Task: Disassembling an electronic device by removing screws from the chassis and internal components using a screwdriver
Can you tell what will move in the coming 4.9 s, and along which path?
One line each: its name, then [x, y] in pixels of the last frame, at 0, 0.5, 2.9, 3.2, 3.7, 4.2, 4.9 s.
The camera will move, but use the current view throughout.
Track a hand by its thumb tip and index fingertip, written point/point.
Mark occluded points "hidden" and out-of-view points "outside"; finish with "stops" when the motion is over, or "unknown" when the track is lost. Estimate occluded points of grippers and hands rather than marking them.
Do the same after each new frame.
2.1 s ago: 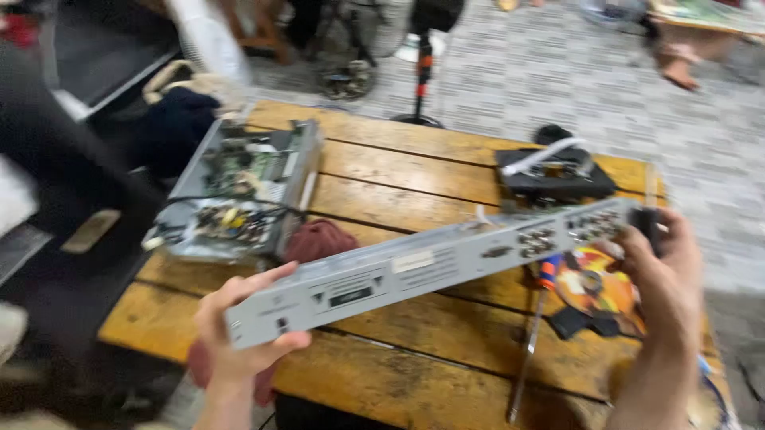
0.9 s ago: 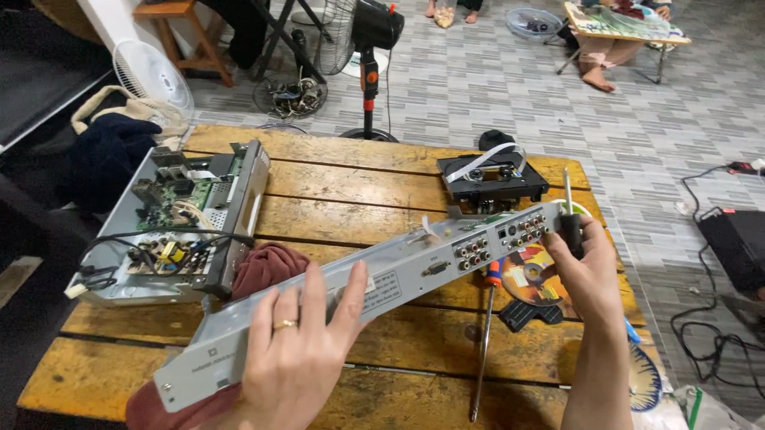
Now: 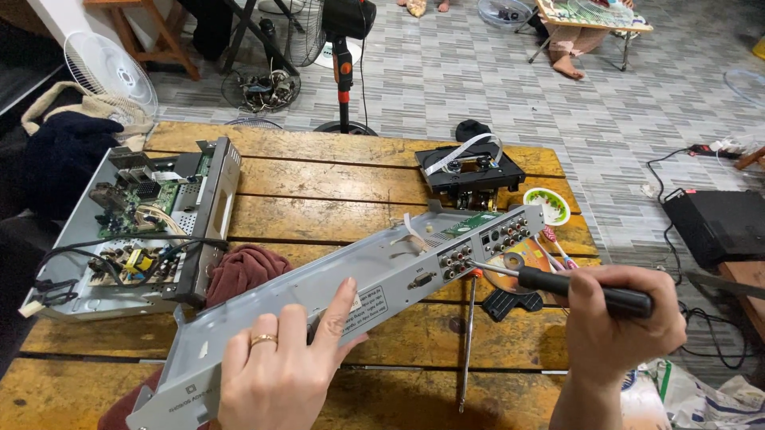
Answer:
gray metal device chassis: [341, 287] [340, 286] [324, 305] [204, 204] [131, 244] [154, 229] [169, 222]
black-handled screwdriver: [556, 283] [550, 278] hidden hidden [299, 220] [299, 213] [322, 227]
left hand: [368, 328]/[352, 274] [367, 326]/[351, 272] [334, 402]/[324, 376] [169, 280]/[161, 275] [119, 306]/[101, 291] [160, 288]/[145, 270] [234, 262]/[214, 213]

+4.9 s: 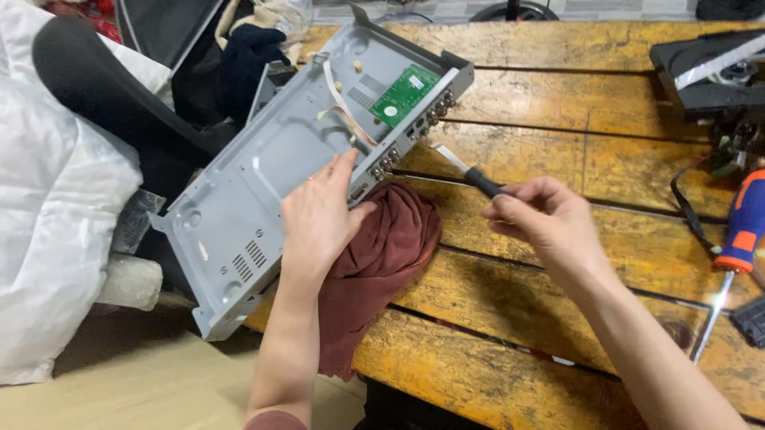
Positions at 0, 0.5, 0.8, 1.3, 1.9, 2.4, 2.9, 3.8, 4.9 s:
gray metal device chassis: [311, 161] [304, 165] [306, 164] [304, 165] [305, 168] [301, 167] [299, 170] [305, 182] [303, 183]
black-handled screwdriver: [484, 183] [445, 208] [434, 211] [430, 207] [431, 207] [434, 201] [424, 205] [436, 250] [439, 247]
left hand: [374, 210]/[355, 151] [365, 199]/[360, 139] [367, 199]/[356, 147] [367, 198]/[355, 148] [363, 195]/[356, 154] [358, 190]/[360, 162] [351, 177]/[361, 173] [365, 195]/[369, 189] [365, 200]/[373, 191]
right hand: [498, 206]/[517, 201] [454, 232]/[453, 206] [445, 235]/[443, 210] [442, 230]/[440, 208] [442, 229]/[441, 206] [452, 211]/[427, 209] [433, 224]/[429, 200] [437, 279]/[454, 266] [442, 293]/[462, 275]

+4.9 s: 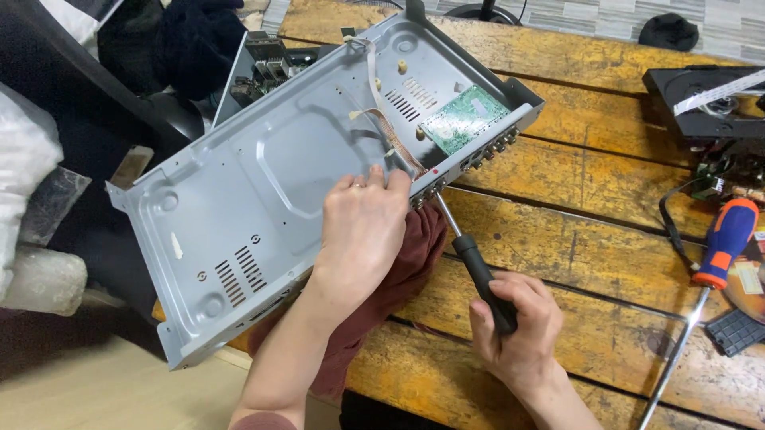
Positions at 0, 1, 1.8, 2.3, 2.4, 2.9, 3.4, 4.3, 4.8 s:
left hand: [381, 200]/[393, 191] [379, 209]/[388, 192] [384, 213]/[390, 192] [388, 218]/[391, 193] [392, 218]/[390, 192] [464, 258]/[451, 264] [469, 249]/[454, 243] [449, 236]/[463, 224] [456, 238]/[473, 213]
right hand: [475, 306]/[497, 288] [477, 312]/[491, 274] [470, 300]/[470, 295] [487, 294]/[498, 284] [484, 295]/[479, 289] [486, 293]/[503, 273] [473, 296]/[479, 278] [454, 311]/[459, 284] [470, 291]/[487, 263]

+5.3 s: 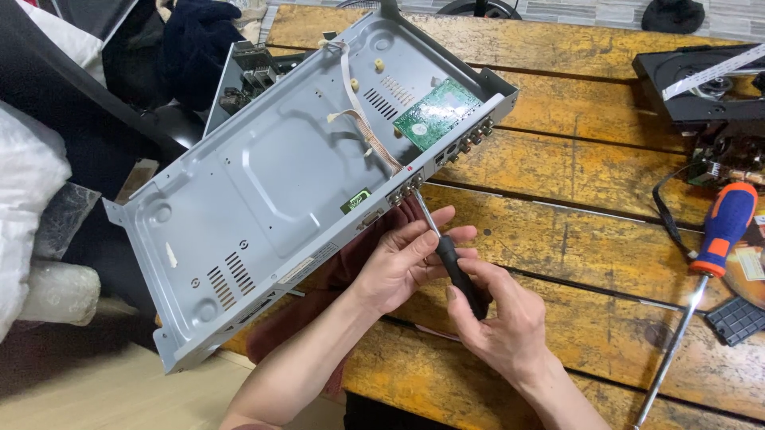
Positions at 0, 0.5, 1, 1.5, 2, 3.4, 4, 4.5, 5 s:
left hand: [435, 237]/[453, 211] [434, 236]/[453, 210] [432, 237]/[458, 213] [377, 212]/[404, 201] [368, 192]/[393, 177] [376, 193]/[396, 182] [376, 195]/[393, 193] stops
right hand: [456, 288]/[465, 265] [454, 287]/[464, 265] [451, 289]/[467, 266] [451, 290]/[456, 264] [450, 285]/[454, 261] [450, 279]/[458, 250] [449, 279]/[454, 250] [444, 285]/[461, 266] [443, 279]/[448, 278]

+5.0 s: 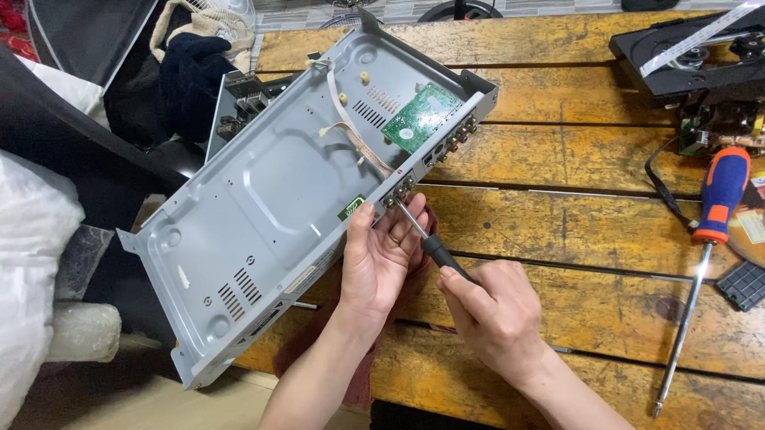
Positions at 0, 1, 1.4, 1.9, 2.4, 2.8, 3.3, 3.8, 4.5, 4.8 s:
right hand: [444, 280]/[449, 279] [456, 295]/[473, 284] [461, 289]/[454, 290] [467, 286]/[450, 281] [463, 294]/[475, 272] [467, 295]/[452, 289] [452, 299]/[464, 288] [468, 296]/[450, 295] [459, 301]/[453, 300] [456, 319]/[452, 293]

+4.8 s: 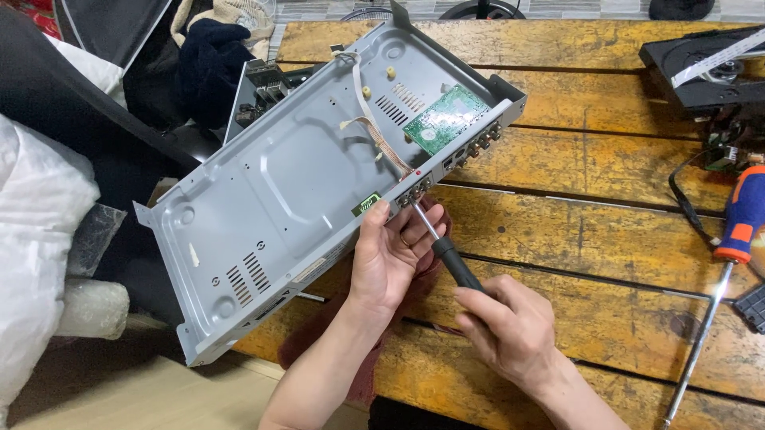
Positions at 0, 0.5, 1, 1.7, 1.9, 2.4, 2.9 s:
black-handled screwdriver: [449, 256] [455, 253] [452, 255] [449, 255] [452, 255] [460, 253] [468, 269]
right hand: [464, 316]/[461, 291] [473, 302]/[482, 282] [470, 300]/[461, 297] [469, 295]/[467, 284] [468, 286]/[459, 272] [473, 285]/[464, 271] [477, 298]/[475, 282]

